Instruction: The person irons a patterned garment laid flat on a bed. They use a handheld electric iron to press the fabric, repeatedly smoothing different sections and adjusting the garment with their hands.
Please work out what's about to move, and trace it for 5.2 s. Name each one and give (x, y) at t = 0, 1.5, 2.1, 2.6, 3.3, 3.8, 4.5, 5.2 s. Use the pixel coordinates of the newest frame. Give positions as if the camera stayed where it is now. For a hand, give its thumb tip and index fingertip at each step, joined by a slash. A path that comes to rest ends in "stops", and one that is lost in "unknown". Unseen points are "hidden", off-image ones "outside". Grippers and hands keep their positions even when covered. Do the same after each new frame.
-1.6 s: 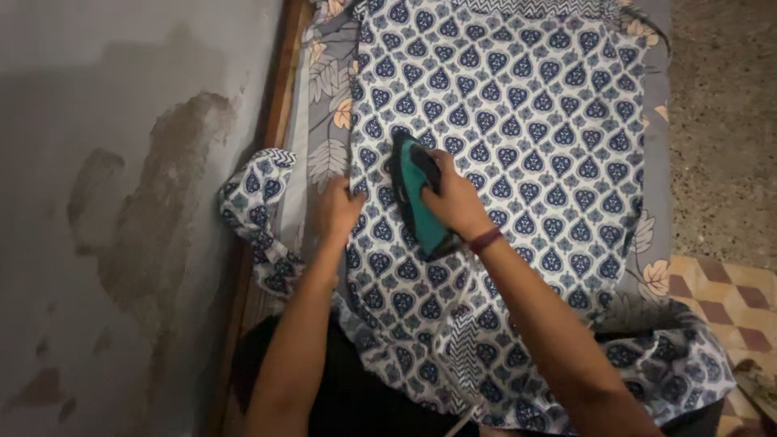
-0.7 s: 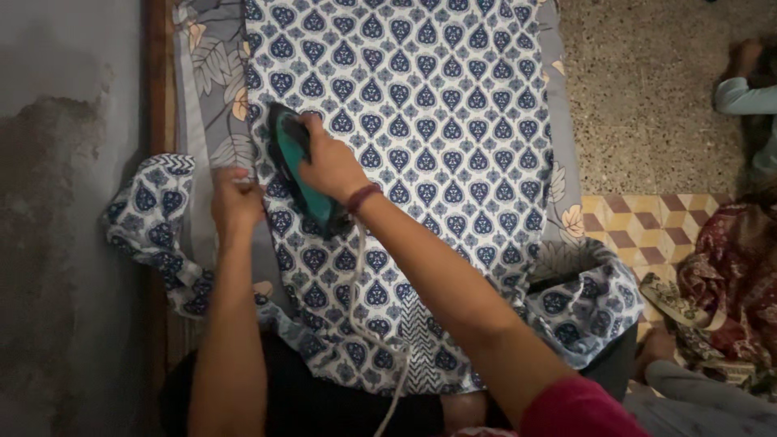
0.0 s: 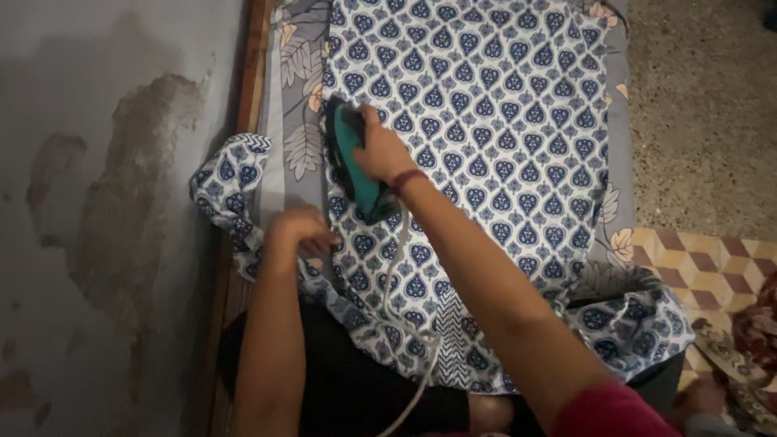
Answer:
teal and black electric iron: (358, 161) (400, 176) (411, 163) (444, 164) (454, 184) (489, 143) (499, 199) (522, 144)
left hand: (334, 241)/(327, 245) (362, 217)/(357, 230) (352, 212)/(344, 232) (388, 201)/(368, 168) (379, 211)/(363, 179) stops
right hand: (362, 147)/(362, 108) (406, 164)/(400, 127) (419, 152)/(416, 117) (456, 152)/(453, 119) (448, 170)/(467, 158) (489, 119)/(507, 120) (500, 184)/(517, 175) (520, 126)/(540, 117)

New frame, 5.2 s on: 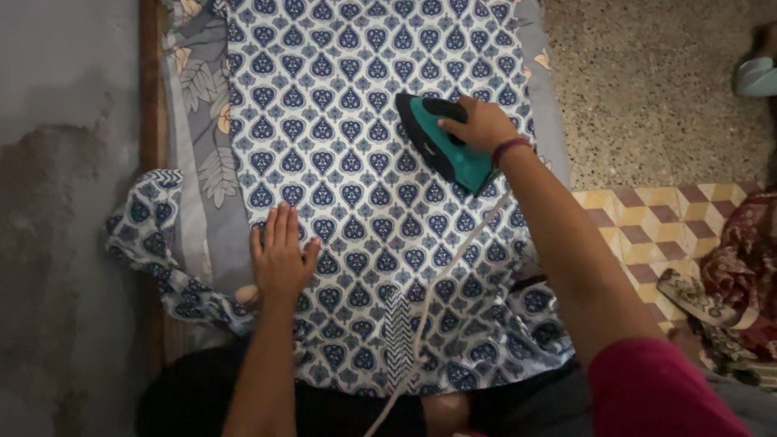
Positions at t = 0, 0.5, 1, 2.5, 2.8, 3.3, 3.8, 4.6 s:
teal and black electric iron: (447, 142) (456, 186) (463, 137) (480, 151) (480, 196) (486, 147) (485, 163) (499, 144)
right hand: (439, 125)/(459, 111) (454, 167)/(472, 157) (462, 112)/(482, 105) (481, 118)/(504, 125) (483, 168)/(503, 168) (495, 116)/(500, 100) (491, 150)/(496, 116) (499, 144)/(511, 97)

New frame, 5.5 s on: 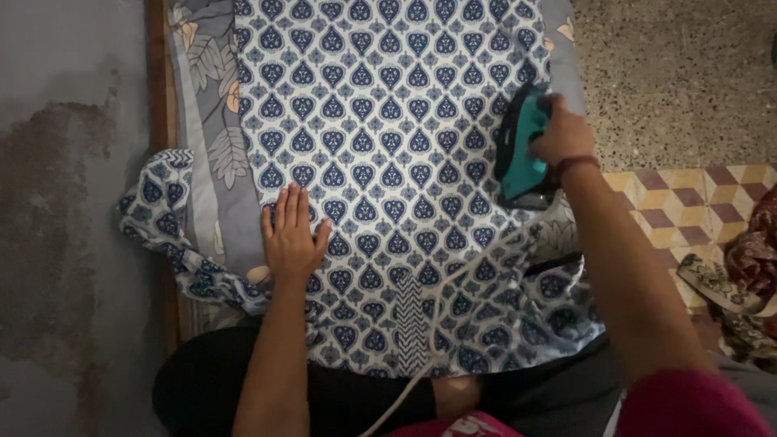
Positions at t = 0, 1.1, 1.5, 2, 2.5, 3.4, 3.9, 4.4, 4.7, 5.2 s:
teal and black electric iron: (524, 148) (521, 167) (522, 128) (514, 119) (466, 186) (446, 125) (400, 187) (402, 108) (395, 125) (349, 214)
left hand: (326, 219)/(301, 189) (325, 220)/(300, 189) (327, 220)/(301, 189) (327, 220)/(301, 190) (325, 221)/(298, 190) (328, 219)/(301, 188) (328, 227)/(300, 192) (361, 252)/(338, 253) (383, 256)/(358, 257) (425, 319)/(406, 297)
right hand: (532, 145)/(546, 97) (525, 172)/(546, 126) (530, 125)/(548, 82) (517, 120)/(537, 72) (474, 190)/(472, 136) (451, 120)/(448, 71) (409, 178)/(392, 135) (409, 106)/(393, 58) (403, 121)/(384, 74) (361, 208)/(329, 171)

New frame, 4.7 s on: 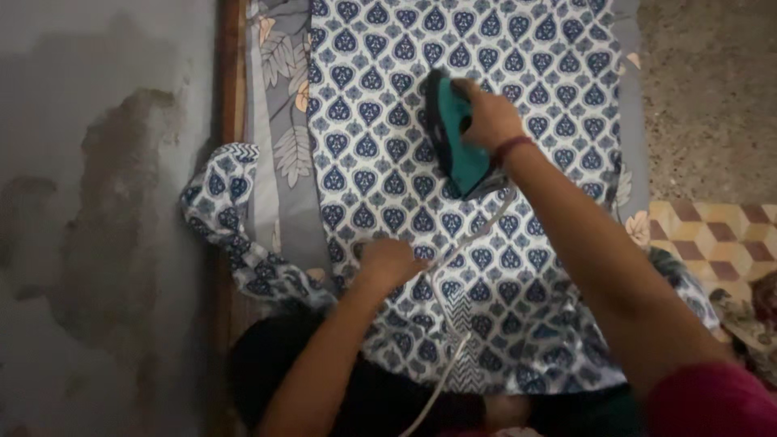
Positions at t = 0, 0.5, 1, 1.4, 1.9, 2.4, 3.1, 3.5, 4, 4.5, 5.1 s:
teal and black electric iron: (459, 135) (409, 220) (414, 110) (393, 143) (367, 187) (356, 105) (379, 180) (391, 182) (382, 124) (422, 213) (421, 121)
left hand: (431, 264)/(403, 262) (475, 333)/(452, 309) (450, 279)/(421, 267) (441, 298)/(432, 273) (435, 313)/(425, 289) (431, 281)/(418, 257) (437, 308)/(418, 290) (438, 315)/(419, 296) (431, 304)/(411, 288) (430, 317)/(422, 296) (447, 304)/(420, 294)
right hand: (467, 132)/(455, 84) (422, 215)/(395, 176) (424, 102)/(401, 58) (402, 136)/(373, 96) (378, 183)/(344, 145) (366, 87)/(335, 55) (389, 168)/(355, 135) (399, 169)/(372, 135) (396, 107)/(369, 75) (429, 209)/(406, 168) (431, 106)/(419, 59)

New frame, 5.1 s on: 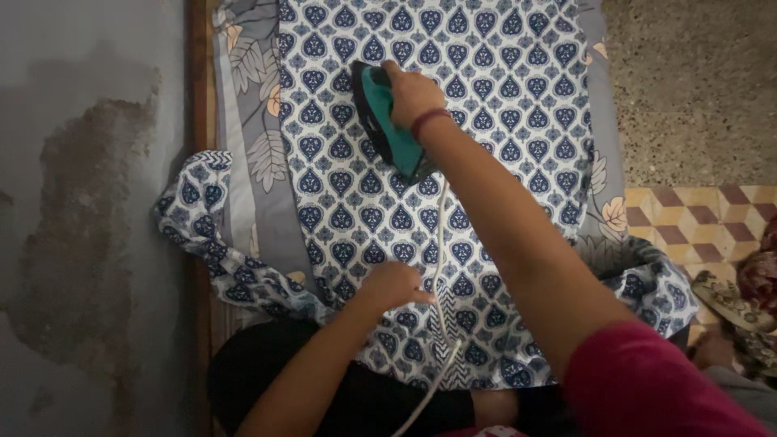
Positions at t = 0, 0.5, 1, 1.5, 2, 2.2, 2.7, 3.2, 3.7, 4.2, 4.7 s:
teal and black electric iron: (391, 121) (419, 185) (423, 186) (424, 131) (447, 218) (452, 212) (454, 134) (468, 190) (503, 182) (525, 126) (513, 221)
left hand: (431, 303)/(404, 295) (404, 304)/(383, 302) (402, 305)/(379, 300) (403, 298)/(380, 297) (404, 301)/(378, 301) (408, 297)/(383, 292) (412, 283)/(394, 278) (403, 252)/(394, 213) (396, 271)/(386, 209) stops
right hand: (399, 106)/(383, 61) (419, 187)/(406, 134) (409, 168)/(426, 127) (412, 120)/(420, 81) (439, 211)/(439, 174) (444, 195)/(446, 165) (448, 105)/(459, 88) (468, 184)/(465, 146) (502, 167)/(513, 138) (526, 97)/(552, 84) (525, 190)/(536, 172)

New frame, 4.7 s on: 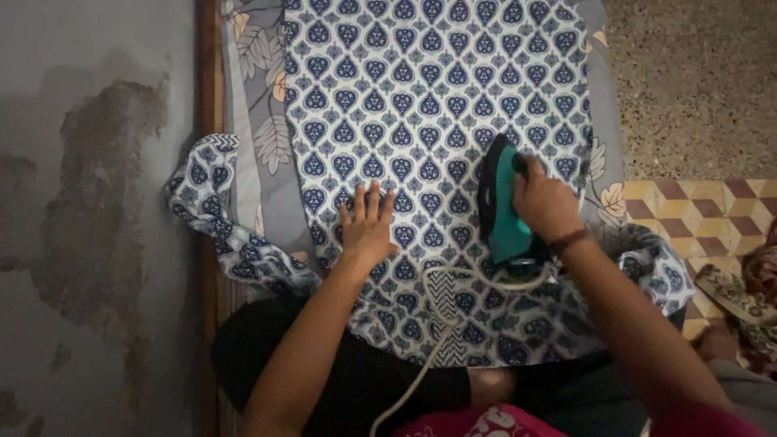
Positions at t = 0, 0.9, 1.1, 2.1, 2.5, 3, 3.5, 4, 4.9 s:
teal and black electric iron: (510, 204) (547, 118) (539, 152) (503, 123) (493, 166) (473, 175) (459, 112) (461, 181) (512, 159)
left hand: (398, 250)/(390, 191) (403, 252)/(389, 193) (402, 252)/(389, 191) (402, 253)/(389, 193) (401, 253)/(388, 191) (400, 248)/(387, 196) (397, 249)/(389, 198) (397, 239)/(382, 201) (390, 243)/(370, 201)
right hand: (521, 173)/(532, 158) (566, 73)/(579, 72) (558, 112)/(573, 111) (510, 103)/(519, 74) (494, 156)/(502, 118) (476, 160)/(480, 129) (461, 91)/(462, 60) (458, 176)/(460, 133) (510, 152)/(533, 116)

